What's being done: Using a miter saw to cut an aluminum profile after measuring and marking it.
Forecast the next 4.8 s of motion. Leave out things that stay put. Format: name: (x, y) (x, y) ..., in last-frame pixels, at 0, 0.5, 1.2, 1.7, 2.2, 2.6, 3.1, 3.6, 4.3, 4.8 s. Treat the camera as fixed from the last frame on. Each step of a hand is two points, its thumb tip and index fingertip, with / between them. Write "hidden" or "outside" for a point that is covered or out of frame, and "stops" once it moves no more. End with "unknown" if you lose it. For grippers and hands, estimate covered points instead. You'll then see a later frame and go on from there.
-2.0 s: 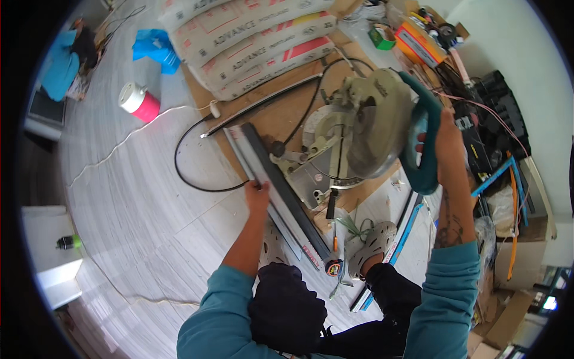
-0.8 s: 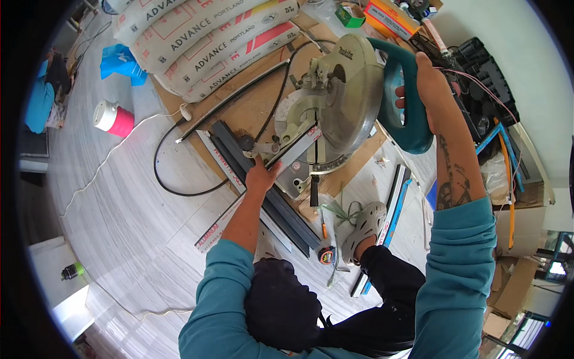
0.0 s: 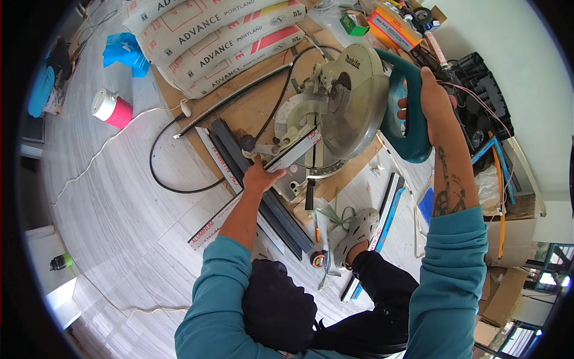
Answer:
Makita miter saw with teal handle: (354, 106) (346, 122) (345, 123) (349, 127) (348, 125) (347, 126) (347, 127) (346, 128) (344, 132) (358, 124)
dark aluminum profile with white printed film: (257, 183) (257, 182) (265, 162) stops
right hand: (425, 72)/(407, 89) (407, 126)/(388, 133) (380, 150)/(373, 152) (377, 154)/(372, 153) (377, 154)/(371, 153) (377, 154)/(370, 153) (376, 156)/(370, 155) (372, 160)/(367, 158) (367, 166)/(364, 161) (402, 117)/(394, 124)

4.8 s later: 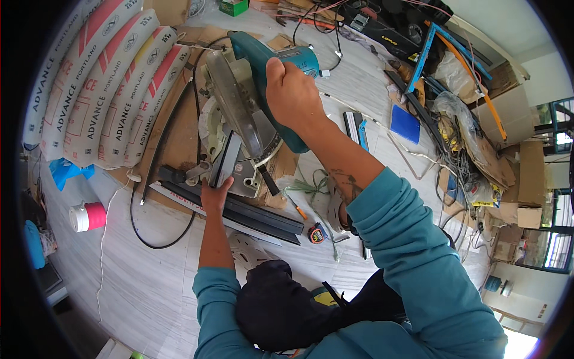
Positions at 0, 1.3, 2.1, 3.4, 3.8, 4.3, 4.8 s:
Makita miter saw with teal handle: (247, 99) (240, 82) (240, 82) (240, 82) (240, 82) (230, 69) (261, 93)
dark aluminum profile with white printed film: (218, 180) (143, 312) (147, 323) (133, 341) (209, 236) (219, 196) (222, 197)
left hand: (231, 180)/(210, 179) (158, 321)/(139, 290) (161, 336)/(122, 293) outside/(103, 320) (226, 217)/(209, 219) (233, 174)/(206, 175) (237, 170)/(216, 172)
right hand: (270, 66)/(277, 75) (359, 108)/(359, 99) (361, 239)/(378, 221) (365, 210)/(366, 202) (407, 168)/(408, 161) outside (294, 71)/(286, 94)

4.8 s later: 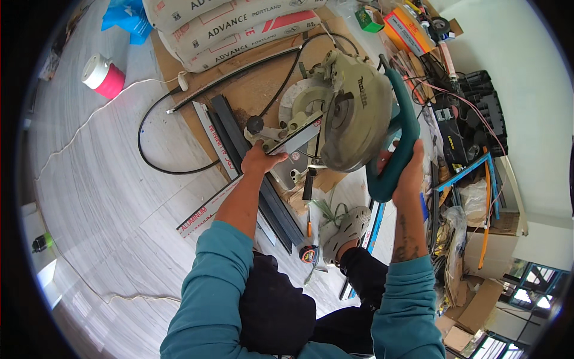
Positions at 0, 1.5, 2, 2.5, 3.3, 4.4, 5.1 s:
Makita miter saw with teal handle: (357, 115) (355, 117) (353, 118) (354, 117) (353, 116) (352, 118) (340, 120)
dark aluminum profile with white printed film: (253, 169) (253, 170) (252, 169) (253, 169) (253, 169) (253, 169) (240, 182)
left hand: (287, 157)/(262, 143) (287, 157)/(259, 145) (288, 157)/(263, 145) (287, 157)/(264, 144) (288, 157)/(263, 144) (289, 157)/(264, 145) (272, 168)/(248, 156)
right hand: (424, 139)/(396, 143) (409, 150)/(387, 155) (406, 153)/(384, 157) (407, 153)/(384, 158) (406, 154)/(383, 157) (400, 161)/(379, 161) (380, 170)/(363, 166)

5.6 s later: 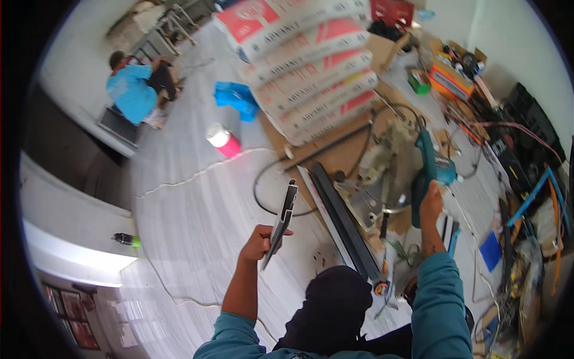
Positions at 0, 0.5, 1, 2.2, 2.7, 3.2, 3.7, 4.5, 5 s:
Makita miter saw with teal handle: (402, 166) (410, 156) (408, 152) (413, 143) (406, 160) (417, 164) (423, 165) (423, 168) (419, 169)
dark aluminum profile with white printed film: (282, 224) (259, 221) (331, 225) (344, 213) (340, 212) (353, 200) (348, 199) stops
left hand: (266, 245)/(291, 233) (221, 225)/(221, 211) (301, 236)/(307, 234) (368, 199)/(347, 198) (366, 199)/(345, 198) (364, 197)/(344, 193) (361, 197)/(340, 196) stops
right hand: (435, 181)/(429, 186) (438, 136)/(443, 148) (441, 120)/(449, 134) (448, 106)/(446, 118) (439, 164)/(430, 176) (430, 177)/(429, 182) (427, 180)/(427, 185) (424, 184)/(424, 187) (422, 190)/(423, 191)

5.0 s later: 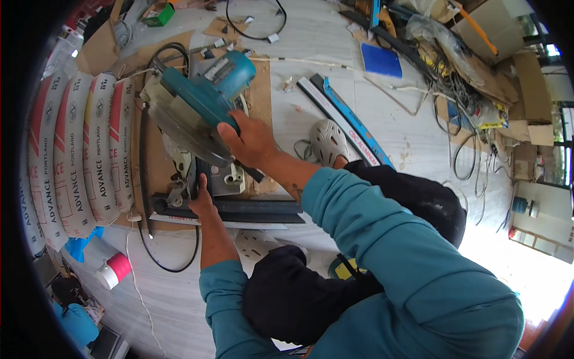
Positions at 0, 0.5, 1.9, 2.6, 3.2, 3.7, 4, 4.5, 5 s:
Makita miter saw with teal handle: (193, 109) (166, 110) (156, 118) (152, 115) (153, 112) (149, 120) (153, 115) (148, 114) (148, 109)
dark aluminum profile with white printed film: (202, 188) (183, 202) (129, 341) (124, 242) (119, 229) (119, 229) (119, 229) (119, 229) hidden
pair of dark and white-filmed aluminum profiles: (230, 218) (230, 218) (230, 218) (230, 218) (230, 218) (234, 211) (247, 220) (155, 225) (146, 181)
left hand: (205, 174)/(197, 192) (206, 171)/(193, 187) (155, 296)/(154, 285) (199, 257)/(191, 258) (181, 211)/(174, 215) (238, 208)/(234, 218) (252, 222)/(247, 219) (162, 241)/(143, 237) (159, 197)/(154, 199)
right hand: (220, 126)/(229, 115) (157, 58)/(186, 62) (134, 36)/(159, 50) (133, 34)/(159, 49) (127, 42)/(158, 47) (130, 41)/(154, 56) (129, 36)/(158, 49) (130, 35)/(157, 49) (128, 29)/(157, 41)

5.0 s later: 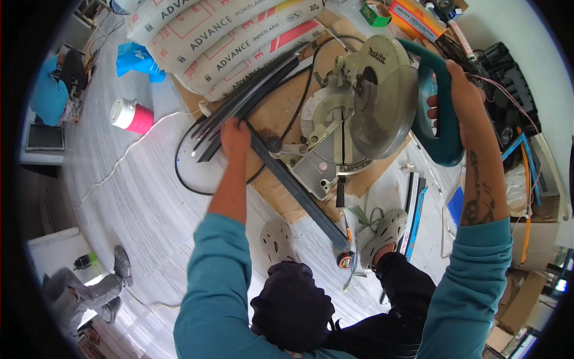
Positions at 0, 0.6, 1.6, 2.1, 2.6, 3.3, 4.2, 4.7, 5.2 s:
Makita miter saw with teal handle: (382, 99) (377, 99) (388, 104) (378, 98) (378, 101) (386, 121) (398, 130) (395, 133) (392, 131)
dark gray aluminum profile: (293, 187) (283, 193) (287, 196) (282, 185) (281, 187) (301, 164) (304, 170) (303, 171) hidden
left hand: (246, 126)/(239, 122) (288, 189)/(279, 190) (295, 190)/(274, 177) (307, 171)/(277, 153) (309, 167)/(282, 154) (300, 162)/(283, 151) (296, 158)/(283, 150) (295, 159)/(282, 149) unknown
right hand: (453, 64)/(440, 85) (444, 59)/(429, 80) (448, 59)/(433, 80) (446, 59)/(432, 79) (446, 62)/(433, 82) (414, 135)/(408, 144) (402, 151)/(398, 153) (399, 155)/(396, 156) (392, 158)/(391, 156)

